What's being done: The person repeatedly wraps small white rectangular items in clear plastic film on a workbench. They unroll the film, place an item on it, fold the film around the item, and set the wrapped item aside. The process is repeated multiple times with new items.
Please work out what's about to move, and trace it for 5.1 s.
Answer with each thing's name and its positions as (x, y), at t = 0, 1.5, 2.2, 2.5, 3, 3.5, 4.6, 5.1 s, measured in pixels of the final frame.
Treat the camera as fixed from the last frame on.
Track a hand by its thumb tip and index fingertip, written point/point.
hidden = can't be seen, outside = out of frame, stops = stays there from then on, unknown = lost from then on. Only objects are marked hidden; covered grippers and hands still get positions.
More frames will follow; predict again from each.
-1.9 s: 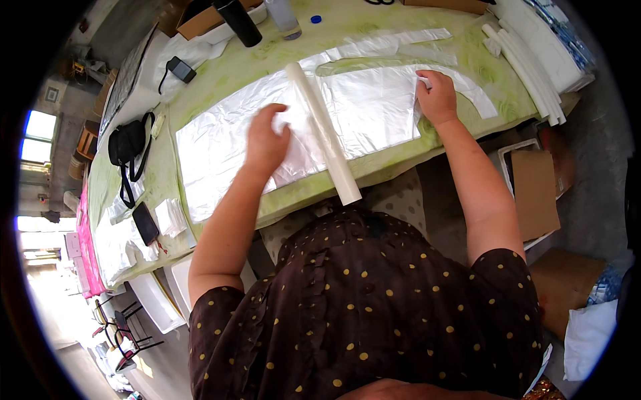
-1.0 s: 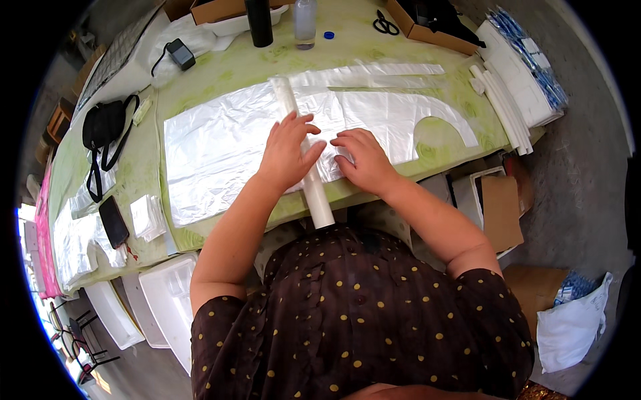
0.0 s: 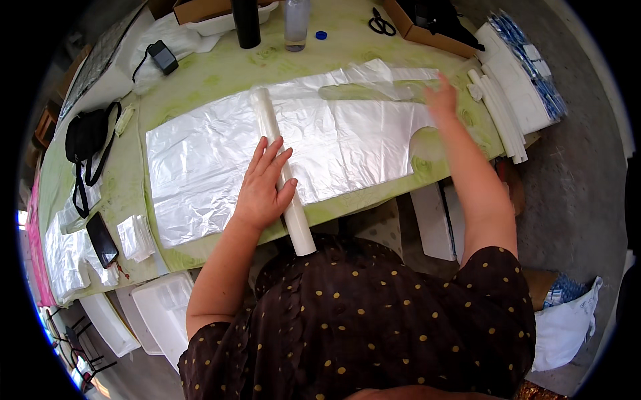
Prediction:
white foam tube: (283, 172) (232, 188) (186, 200) (186, 202) (175, 200) (159, 203) (303, 181) (355, 179)
thin translucent plastic sheet: (216, 165) (194, 172) (170, 183) (173, 185) (169, 184) (155, 183) (291, 159) (333, 155)
left hand: (291, 181)/(290, 151) (217, 189)/(214, 183) (123, 214)/(119, 206) (161, 201)/(146, 192) (166, 212)/(163, 192) (162, 207)/(147, 187) (301, 145)/(290, 121) (290, 102)/(276, 81)
right hand: (424, 89)/(434, 76) (334, 226)/(330, 222) (343, 226)/(340, 222) (342, 226)/(339, 223) (339, 229)/(338, 225) (338, 230)/(337, 227) (312, 230)/(308, 176) (370, 230)/(354, 190)

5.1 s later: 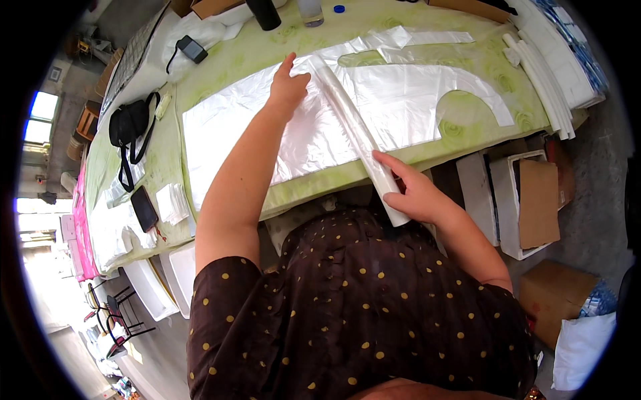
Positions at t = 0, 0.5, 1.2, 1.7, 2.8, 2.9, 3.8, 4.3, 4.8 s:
white foam tube: (359, 138) (371, 145) (456, 223) (386, 130) (386, 86) stops
thin translucent plastic sheet: (348, 120) (355, 125) (358, 123) (356, 151) (353, 180) (355, 181) (345, 127) (351, 122) (365, 183)
left hand: (310, 75)/(296, 58) (313, 71)/(312, 77) (316, 64)/(293, 51) (351, 191)/(379, 166) (337, 182)/(340, 137) (340, 184)/(345, 139) (340, 163)/(321, 125) (348, 159)/(324, 114) (348, 172)/(357, 154)
right hand: (390, 197)/(375, 155) (405, 207)/(400, 154) (476, 276)/(475, 254) (448, 160)/(447, 134) (374, 177)/(353, 159) (373, 179)/(351, 167) (351, 135)/(358, 133) (356, 132)/(355, 126) (368, 175)/(365, 168)

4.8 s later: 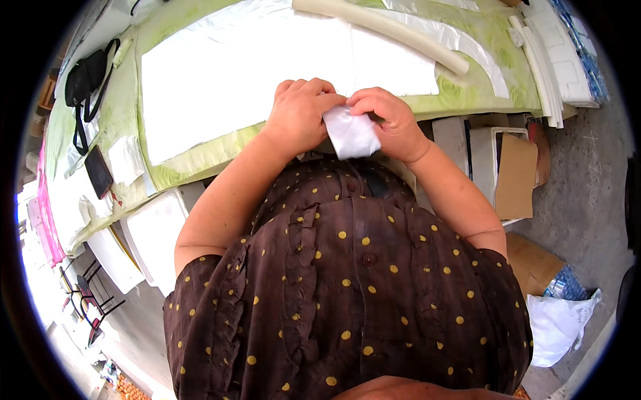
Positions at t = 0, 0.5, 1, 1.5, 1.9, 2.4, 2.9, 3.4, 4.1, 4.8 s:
thin translucent plastic sheet: (351, 130) (336, 77) (347, 80) (354, 111) (352, 91) (357, 77) (364, 80) (361, 80) (330, 138) (312, 132)
left hand: (330, 116)/(343, 97) (326, 98)/(317, 57) (347, 114)/(346, 60) (337, 134)/(362, 94) (331, 95)/(346, 76) (338, 86)/(332, 64) (356, 104)/(365, 67) (355, 104)/(362, 66) (335, 144)/(342, 139) (264, 113)/(308, 106)
right hand: (355, 122)/(353, 113) (341, 71)/(347, 74) (346, 83)/(350, 60) (374, 103)/(366, 85) (376, 106)/(370, 93) (374, 94)/(380, 94) (374, 94)/(378, 90) (373, 91)/(375, 62) (346, 141)/(344, 112) (325, 113)/(325, 100)

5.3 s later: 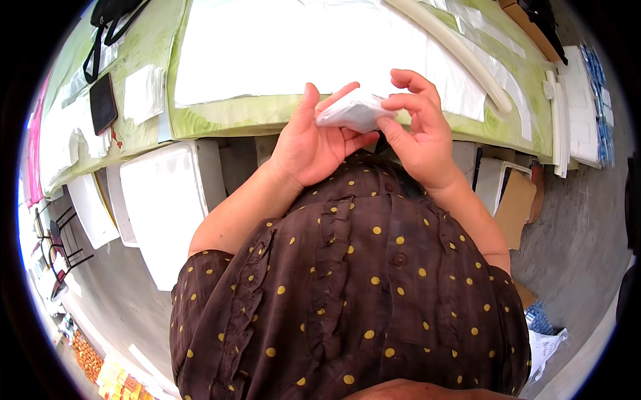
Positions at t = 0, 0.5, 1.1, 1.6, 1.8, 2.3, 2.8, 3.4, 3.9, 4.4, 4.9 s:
thin translucent plastic sheet: (354, 111) (341, 117) (345, 131) (347, 133) (348, 135) (353, 136) (347, 130) (363, 123) (369, 116) (375, 120) (381, 128)
left hand: (301, 80)/(359, 87) (291, 81)/(352, 77) (290, 75)/(373, 85) (301, 77)/(376, 91) (301, 78)/(376, 93) (308, 76)/(381, 93) (329, 98)/(374, 93) (334, 101)/(369, 100) (366, 132)/(373, 122) (367, 124)/(373, 124) (383, 149)/(386, 137)
right hand: (381, 122)/(385, 103) (366, 151)/(352, 130) (356, 153)/(356, 101) (358, 146)/(357, 109) (366, 141)/(364, 110) (369, 145)/(365, 119) (362, 176)/(362, 121) (378, 135)/(379, 123) (387, 112)/(398, 88) (380, 118)/(383, 97) (385, 114)/(386, 95)

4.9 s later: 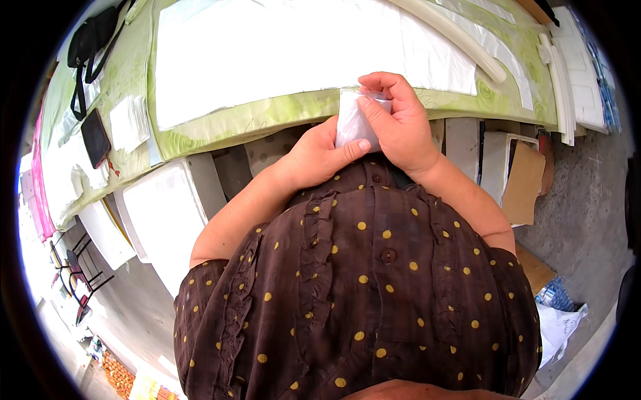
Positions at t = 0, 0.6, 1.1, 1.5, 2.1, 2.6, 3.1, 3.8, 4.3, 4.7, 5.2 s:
white foam tube: (442, 25) (442, 25) (442, 25) (442, 25) (442, 25) (442, 25) (442, 25) (442, 25) (442, 25) (442, 25) (420, 12)
thin translucent plastic sheet: (361, 118) (359, 115) (327, 93) (332, 93) (328, 103) (327, 109) (348, 127) (357, 109) (208, 81) (124, 121) (127, 123)
left hand: (366, 139)/(371, 126) (354, 123)/(366, 122) (269, 82)/(334, 64) (310, 81)/(336, 65) (300, 78)/(316, 66) (306, 83)/(317, 71) (341, 99)/(354, 89) (337, 119)/(334, 105) (197, 98)/(189, 77) (112, 131)/(112, 119) (196, 96)/(199, 81)
right hand: (362, 103)/(360, 83) (358, 103)/(361, 79) (352, 104)/(349, 99) (350, 104)/(349, 95) (349, 109)/(352, 92) (344, 114)/(349, 99) (359, 97)/(358, 94) (376, 83)/(376, 72) (365, 107)/(366, 83) (361, 110)/(358, 92) (467, 60)/(468, 36)

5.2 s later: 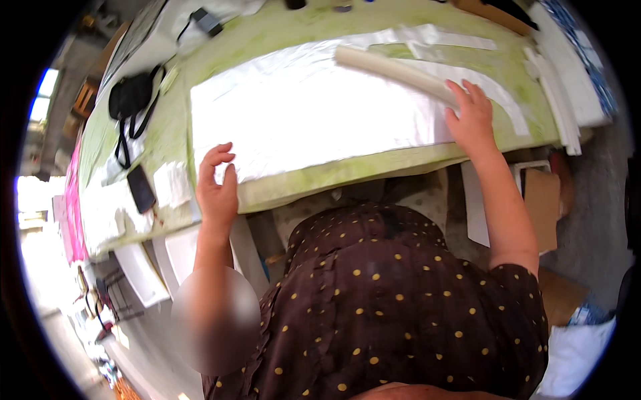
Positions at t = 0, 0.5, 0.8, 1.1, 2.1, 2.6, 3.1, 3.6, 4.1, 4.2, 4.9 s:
white foam tube: (403, 73) (388, 111) (382, 119) (386, 124) (364, 125) (364, 125) (364, 125) (369, 124) (347, 126) (337, 129) (329, 132)
thin translucent plastic sheet: (335, 108) (335, 108) (335, 108) (335, 108) (336, 103) (330, 97) (290, 108) (287, 110) (269, 114) (264, 117) (260, 119)
left hand: (230, 169)/(231, 158) (390, 114)/(389, 86) (378, 129)/(383, 101) (412, 124)/(421, 99) (431, 102)/(422, 95) (341, 31)/(335, 28) (264, 98)/(265, 74) (350, 129)/(349, 99) (354, 112)/(354, 99) (353, 129)/(354, 110) (338, 139)/(341, 117)
right hand: (453, 107)/(449, 83) (392, 155)/(401, 120) (417, 147)/(430, 120) (428, 147)/(430, 128) (455, 84)/(466, 62) (449, 87)/(455, 68) (449, 86)/(450, 73) (375, 163)/(367, 142) (387, 128)/(385, 111) (375, 116)/(370, 98) (491, 60)/(503, 57)

